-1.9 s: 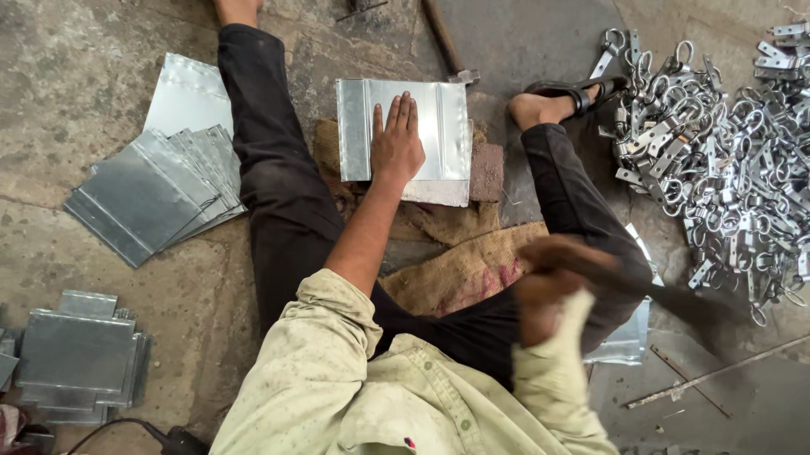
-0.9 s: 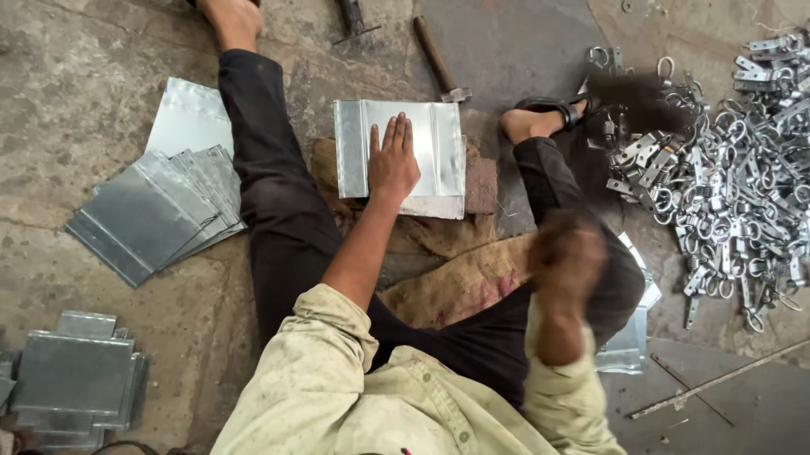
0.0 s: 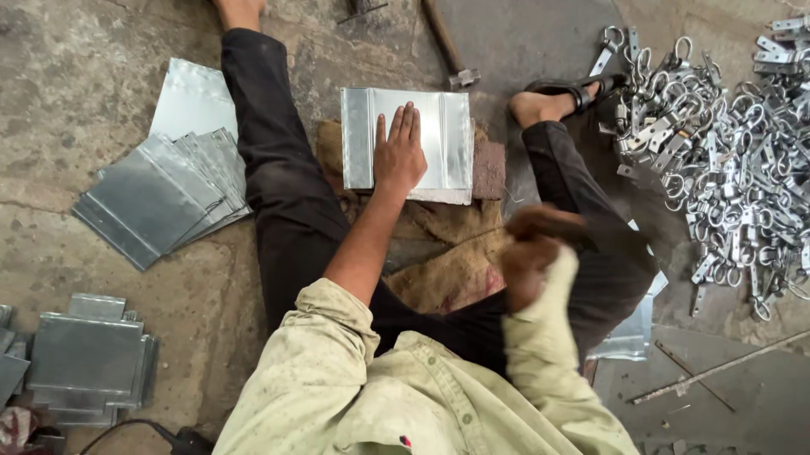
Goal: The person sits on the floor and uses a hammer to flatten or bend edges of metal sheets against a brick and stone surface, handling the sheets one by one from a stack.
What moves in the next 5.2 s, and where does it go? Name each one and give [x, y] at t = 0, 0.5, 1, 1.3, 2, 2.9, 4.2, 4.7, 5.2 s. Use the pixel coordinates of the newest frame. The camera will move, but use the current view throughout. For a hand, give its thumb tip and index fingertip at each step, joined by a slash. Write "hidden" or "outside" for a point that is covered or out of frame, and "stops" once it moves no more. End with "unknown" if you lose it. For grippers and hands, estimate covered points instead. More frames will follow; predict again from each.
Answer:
ball-peen hammer with dark handle: [597, 238] [760, 276] [707, 142] [489, 184] [464, 177] [485, 162] [499, 160] [477, 165] [734, 257]
shiny creased metal sheet: [406, 139] [407, 146] [408, 147] [410, 148] [400, 151] [407, 162] [407, 176] [403, 169] [406, 170]
left hand: [414, 145]/[413, 113] [414, 150]/[415, 116] [419, 152]/[417, 119] [417, 153]/[417, 120] [411, 158]/[410, 124] [376, 156]/[335, 144] [376, 169]/[336, 158] stops
right hand: [544, 236]/[521, 220] [689, 280]/[647, 240] [618, 225]/[585, 214] [498, 226]/[508, 227] [471, 215]/[467, 228] [489, 206]/[482, 212] [502, 205]/[487, 217] [492, 189]/[479, 197] [625, 218]/[589, 198]

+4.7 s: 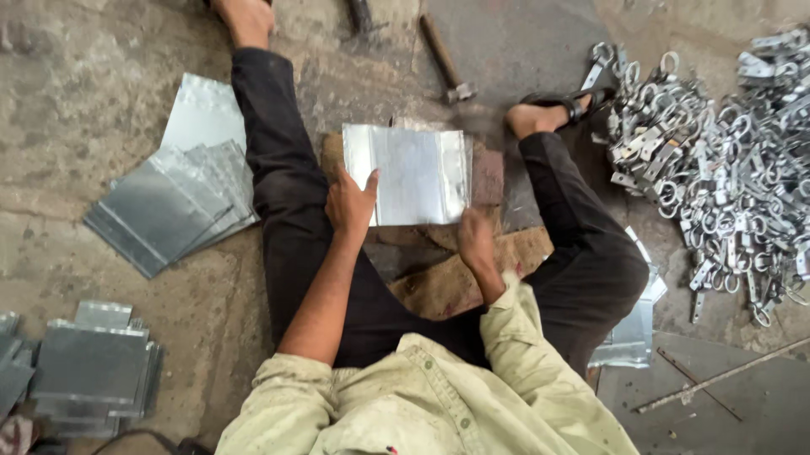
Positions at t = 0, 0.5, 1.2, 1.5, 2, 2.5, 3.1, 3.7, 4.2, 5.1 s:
ball-peen hammer with dark handle: [475, 171] [718, 250] [583, 179] [548, 133] [464, 181] [566, 217] [571, 214] [501, 199] [505, 212] [500, 208]
shiny creased metal sheet: [405, 176] [407, 177] [408, 178] [406, 180] [400, 177] [403, 175] [400, 175] [385, 145] [421, 168] [402, 133]
left hand: [379, 173]/[340, 165] [378, 175]/[338, 165] [380, 176]/[340, 168] [379, 180]/[339, 170] [374, 178]/[334, 170] [372, 174]/[333, 168] [371, 173]/[334, 169] [345, 165]/[318, 161] [376, 151]/[348, 129] [393, 146]/[351, 141]
right hand: [489, 192]/[478, 201] [614, 216]/[580, 198] [526, 205]/[509, 205] [534, 207]/[519, 218] [473, 224]/[467, 234] [518, 243]/[497, 241] [512, 240]/[495, 239] [498, 231]/[491, 244] [489, 243]/[501, 232] [489, 251]/[493, 237]

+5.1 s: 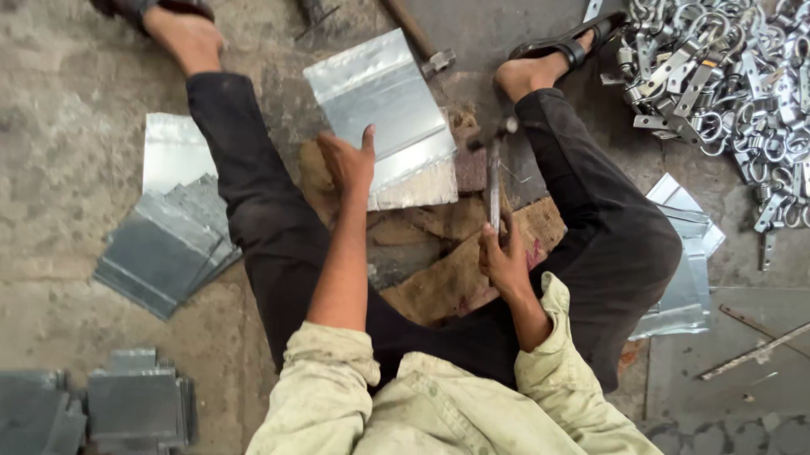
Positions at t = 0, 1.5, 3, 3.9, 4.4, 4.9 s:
ball-peen hammer with dark handle: [492, 177] [444, 168] [466, 207] [446, 196] [457, 212] [451, 213]
shiny creased metal sheet: [380, 111] [383, 106] [348, 135] [391, 148] [365, 136] [382, 136]
left hand: [372, 128]/[329, 131] [374, 116]/[337, 122] [353, 163]/[312, 169] [347, 173]/[330, 159] [328, 167]/[320, 155] [357, 150]/[316, 146]
right hand: [485, 227]/[491, 210] [449, 208]/[450, 183] [463, 216]/[462, 221] [449, 221]/[461, 204] [442, 259]/[458, 214] [445, 259]/[456, 255]

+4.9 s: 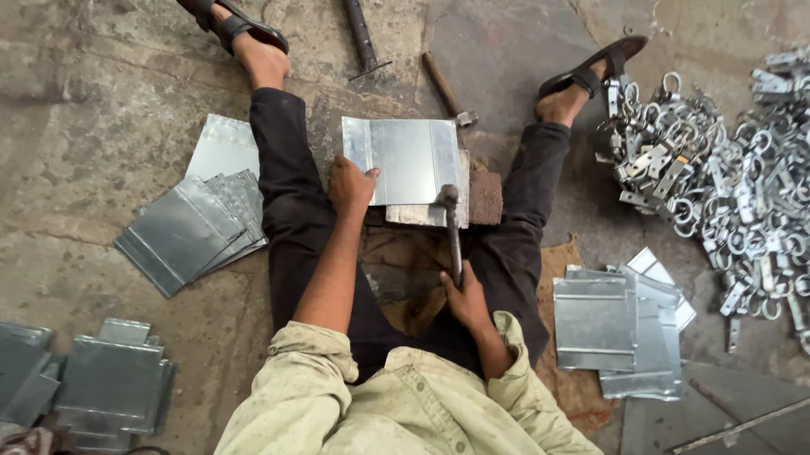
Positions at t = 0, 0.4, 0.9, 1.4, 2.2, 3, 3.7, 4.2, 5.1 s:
ball-peen hammer with dark handle: [453, 233] [448, 230] [688, 365] [620, 217] [461, 228] [459, 243] [453, 229] [640, 248] [604, 287]
shiny creased metal sheet: [401, 162] [401, 160] [394, 160] [395, 164] [388, 171] [394, 185] [393, 177] stops
left hand: [378, 171]/[344, 162] [383, 172]/[344, 163] [376, 169]/[332, 157] [375, 173]/[335, 161] [362, 182]/[330, 173] [359, 200]/[332, 179] [377, 185]/[337, 178] stops
right hand: [443, 272]/[453, 272] [446, 267]/[449, 281] [595, 302]/[559, 278] [559, 280]/[534, 268] [463, 258]/[457, 274] [460, 272]/[459, 272] [455, 260]/[452, 279] [557, 290]/[536, 269] [539, 275]/[519, 260]

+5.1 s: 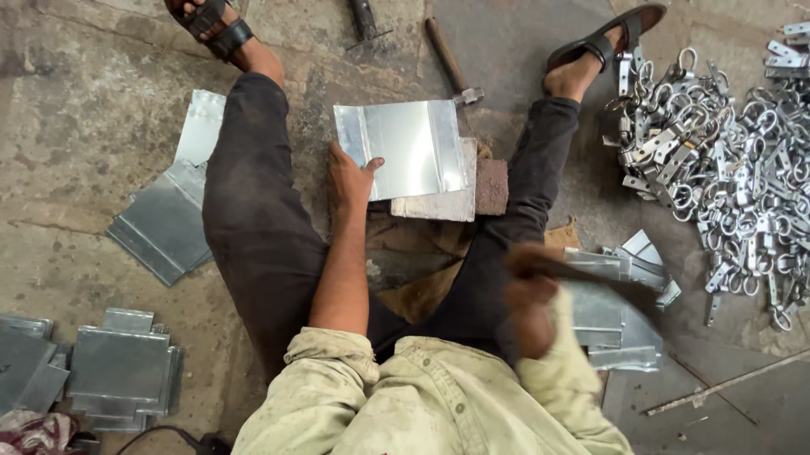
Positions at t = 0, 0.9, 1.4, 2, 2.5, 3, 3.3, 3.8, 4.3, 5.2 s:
ball-peen hammer with dark handle: [614, 288] [475, 195] [507, 208] [629, 291] [737, 287] [568, 168] [664, 300] [693, 239] [473, 189] [610, 226]
shiny creased metal sheet: [400, 150] [403, 160] [401, 159] [404, 166] [408, 169] [407, 169] [407, 171] [404, 176] [403, 177] [409, 190]
left hand: [382, 160]/[338, 145] [380, 165]/[337, 147] [379, 166]/[334, 147] [383, 167]/[339, 153] [385, 168]/[338, 145] [382, 170]/[335, 144] [383, 172]/[335, 145] [385, 167]/[335, 146] [380, 173]/[331, 148] [383, 181]/[342, 152]
right hand: [548, 273]/[527, 254] [489, 241]/[485, 252] [509, 248]/[503, 239] [558, 254]/[540, 243] [661, 288]/[620, 262] [554, 239]/[533, 249] [597, 277]/[569, 240] [646, 258]/[615, 251] [485, 233]/[481, 247] [570, 277]/[548, 281]

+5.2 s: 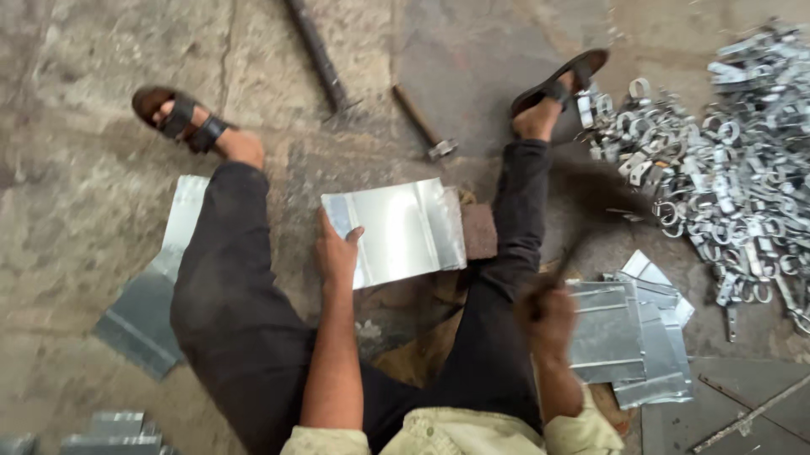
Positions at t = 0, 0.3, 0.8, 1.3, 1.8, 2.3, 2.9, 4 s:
ball-peen hammer with dark handle: [582, 238] [676, 344] [589, 203] [500, 197] [438, 230] [637, 269] [654, 252] [481, 222]
left hand: [363, 229]/[320, 209] [359, 228]/[315, 210] [361, 232]/[316, 213] [359, 231]/[315, 214] [360, 233]/[315, 216] [360, 231]/[317, 215] [362, 228]/[318, 209] [344, 218]/[315, 209]
right hand: [556, 293]/[536, 300] [543, 290]/[531, 278] [548, 268]/[523, 267] [501, 259]/[489, 274] [462, 262]/[460, 268] [556, 269]/[527, 243] [582, 264]/[551, 242] [484, 266]/[473, 278]

